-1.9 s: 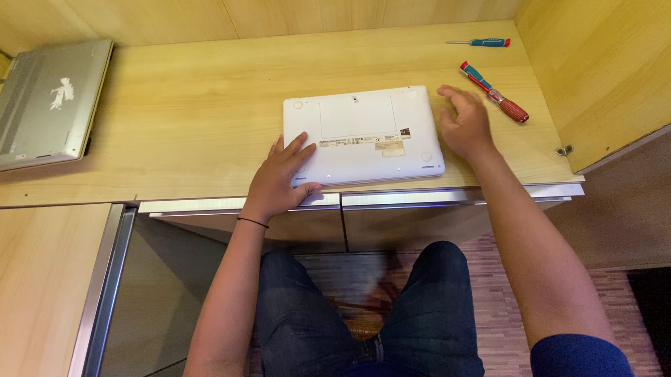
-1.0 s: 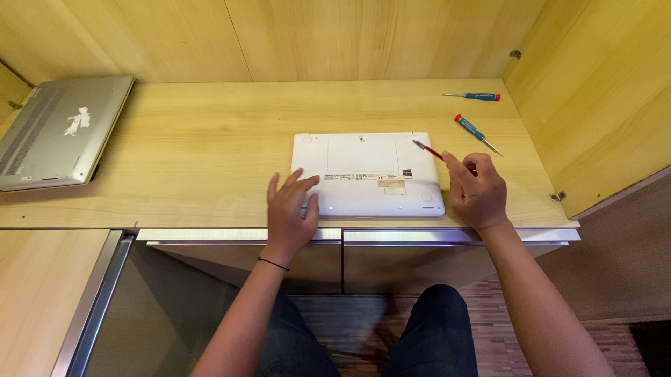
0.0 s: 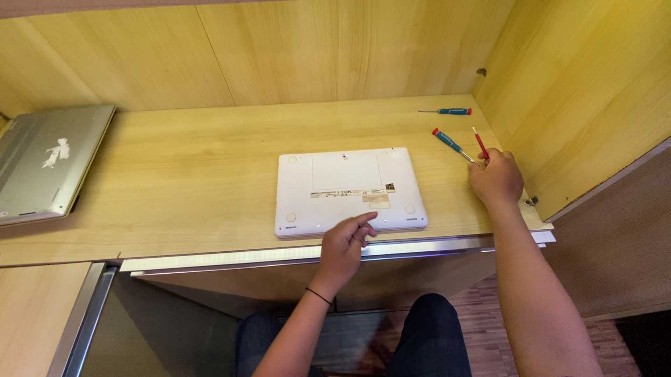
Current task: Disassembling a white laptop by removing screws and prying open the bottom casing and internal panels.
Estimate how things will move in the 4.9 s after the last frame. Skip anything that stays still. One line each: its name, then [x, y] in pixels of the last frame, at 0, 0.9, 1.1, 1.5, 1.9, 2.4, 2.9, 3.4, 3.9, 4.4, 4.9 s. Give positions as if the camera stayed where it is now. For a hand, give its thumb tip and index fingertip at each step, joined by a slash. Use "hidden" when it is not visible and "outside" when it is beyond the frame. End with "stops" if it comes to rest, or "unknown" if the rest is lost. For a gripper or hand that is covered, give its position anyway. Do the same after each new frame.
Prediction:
red screwdriver: [486, 156] [466, 175] [466, 176] [481, 188] [474, 193] [433, 182] [445, 177] [418, 241] [386, 279] [373, 296] [383, 302]
teal screwdriver with red cap: [454, 146] [433, 161] [431, 162] [426, 163] [425, 155] [425, 160] [454, 116] stops
left hand: [367, 227]/[375, 215] [435, 182]/[449, 168] [438, 178]/[450, 174] [432, 180]/[442, 175] [423, 178]/[433, 176] [392, 195]/[407, 190] [394, 210]/[402, 199] [394, 239]/[394, 236] [358, 260]/[354, 259] [358, 282]/[352, 279] [366, 288]/[364, 281]
right hand: [471, 166]/[481, 161] [463, 177]/[466, 177] [462, 176]/[467, 177] [474, 188]/[475, 188] [471, 194]/[470, 189] [435, 187]/[432, 180] [434, 168]/[428, 177] [398, 234]/[399, 243] [385, 281]/[375, 273] [374, 304]/[367, 286] [379, 309]/[371, 288]

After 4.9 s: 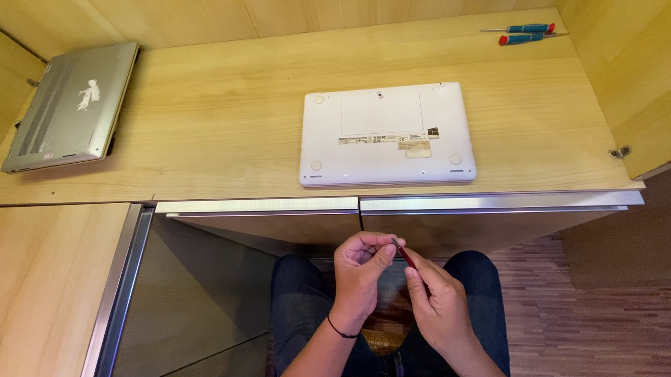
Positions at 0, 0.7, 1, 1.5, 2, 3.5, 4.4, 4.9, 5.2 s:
red screwdriver: [412, 265] [428, 273] [473, 240] [477, 138] [460, 138] [437, 142] [446, 136] [452, 124] [441, 132]
left hand: [395, 248]/[392, 240] [402, 236]/[399, 227] [423, 211]/[425, 196] [421, 177]/[415, 155] [420, 178]/[416, 155] [417, 179]/[416, 159] [442, 128]/[461, 114] [449, 145]/[453, 136] [448, 141]/[453, 127]
right hand: [408, 270]/[401, 247] [428, 289]/[425, 263] [473, 268]/[486, 248] [501, 120]/[528, 94] [473, 123]/[491, 95] [441, 122]/[455, 129] [448, 110]/[462, 110] [451, 129]/[474, 118] [446, 129]/[454, 128]

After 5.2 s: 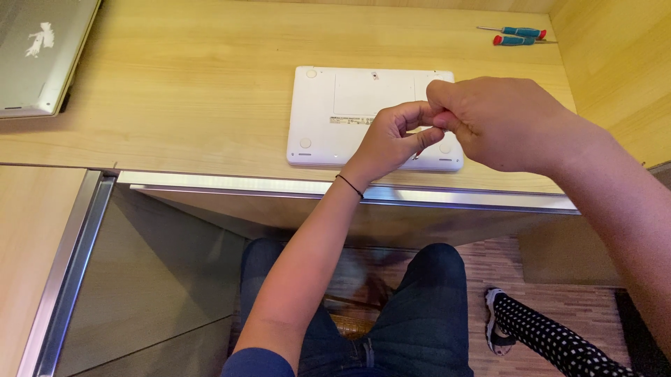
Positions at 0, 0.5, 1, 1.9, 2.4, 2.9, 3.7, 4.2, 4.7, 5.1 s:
red screwdriver: [437, 124] [435, 132] [432, 139] [442, 134] [436, 134] [383, 126] [378, 119] [371, 125] [360, 136] [352, 139]
left hand: [442, 134]/[448, 119] [451, 138]/[439, 126] [437, 140]/[444, 141] [444, 145]/[450, 134] [363, 141]/[366, 107] [321, 173]/[321, 139] [320, 174]/[320, 140] [320, 174]/[320, 141] [331, 152]/[335, 123] [353, 136]/[361, 135]
right hand: [443, 121]/[450, 121] [437, 111]/[457, 110] [477, 133]/[436, 138] [487, 130]/[422, 121] [439, 135]/[441, 125] [389, 113]/[407, 101] [383, 108]/[396, 91] [366, 128]/[383, 112] [377, 128]/[375, 133] [390, 126]/[335, 126]

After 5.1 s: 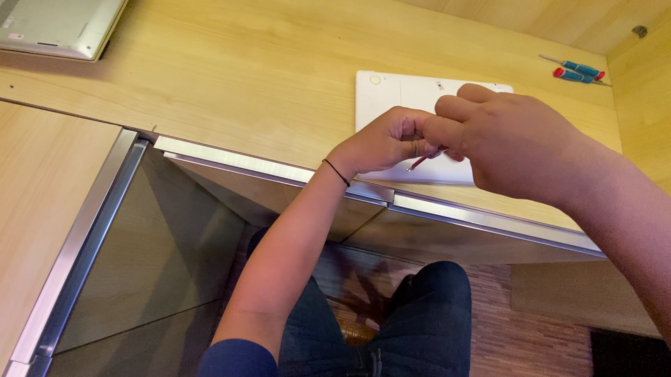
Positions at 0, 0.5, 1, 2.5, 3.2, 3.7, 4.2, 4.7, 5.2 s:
white laptop: [432, 117] [432, 117] [432, 117] [432, 117] [432, 117] [432, 117] [435, 132] [433, 140] [452, 146]
red screwdriver: [436, 152] [446, 139] hidden [416, 155] [517, 115] [541, 128] [513, 142] [504, 81] [484, 128]
left hand: [440, 149]/[447, 149] [450, 149]/[459, 141] [440, 159]/[444, 139] [357, 183]/[381, 140] [387, 110]/[372, 70] [367, 73]/[350, 41] [407, 95]/[394, 71] [379, 190]/[352, 139] [420, 253]/[419, 213]
right hand: [481, 146]/[421, 135] [494, 139]/[492, 133] [476, 134]/[441, 136] [425, 160]/[421, 151] [526, 120]/[525, 134] [549, 138]/[528, 147] [520, 148]/[520, 158] [502, 93]/[522, 93] [490, 136]/[498, 142]

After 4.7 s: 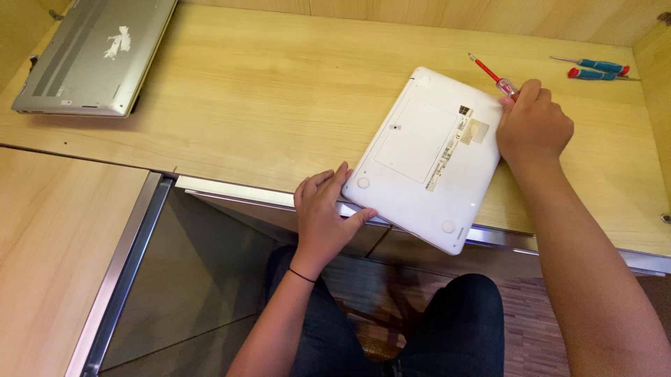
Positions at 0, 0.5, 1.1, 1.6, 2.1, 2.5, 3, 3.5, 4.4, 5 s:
white laptop: [432, 157] [450, 163] [436, 151] stops
red screwdriver: [506, 88] [485, 140] [470, 189] [496, 176] [504, 174] [495, 170] [472, 162] [515, 153] [497, 168] [478, 167]
left hand: [376, 213]/[346, 165] [422, 275]/[414, 235] [336, 172]/[340, 154] [356, 185]/[361, 163] [365, 188]/[368, 162] [366, 188]/[369, 163] [366, 188]/[369, 163] [366, 190]/[369, 163] [419, 197]/[421, 157] [419, 197]/[421, 158]
right hand: [507, 100]/[529, 99] [492, 148]/[503, 153] [476, 196]/[491, 189] [519, 179]/[505, 164] [538, 171]/[511, 161] [539, 160]/[500, 161] [501, 164]/[492, 158] [540, 149]/[529, 144] [518, 161]/[507, 161] [519, 164]/[492, 162]

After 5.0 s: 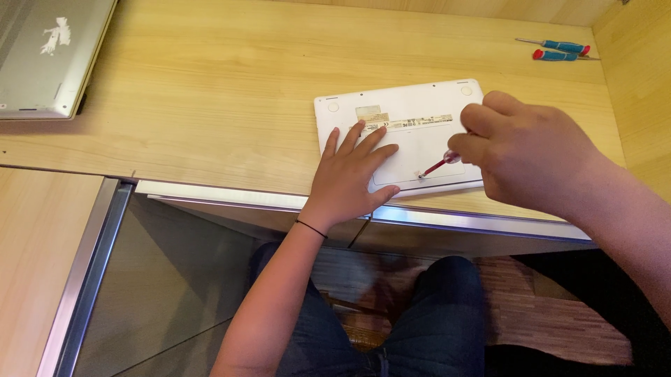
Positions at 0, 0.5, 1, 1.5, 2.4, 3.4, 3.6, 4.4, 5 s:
red screwdriver: [452, 156] [442, 153] [456, 128] [431, 163] [424, 151] [437, 160] [430, 168] [427, 171] [424, 174]
left hand: [396, 189]/[395, 149] [441, 157]/[438, 159] [451, 163]/[447, 142] [424, 159]/[452, 158] [456, 163]/[424, 159] [458, 171]/[448, 157] [438, 159]/[431, 163] [408, 161]/[409, 168] [425, 165]/[421, 166]
right hand: [491, 151]/[465, 150] [458, 143]/[438, 132] [438, 120]/[488, 146] [493, 141]/[447, 140] [472, 154]/[436, 137] [463, 150]/[462, 141] [480, 159]/[431, 143] [448, 160]/[412, 157] [452, 149]/[428, 146]

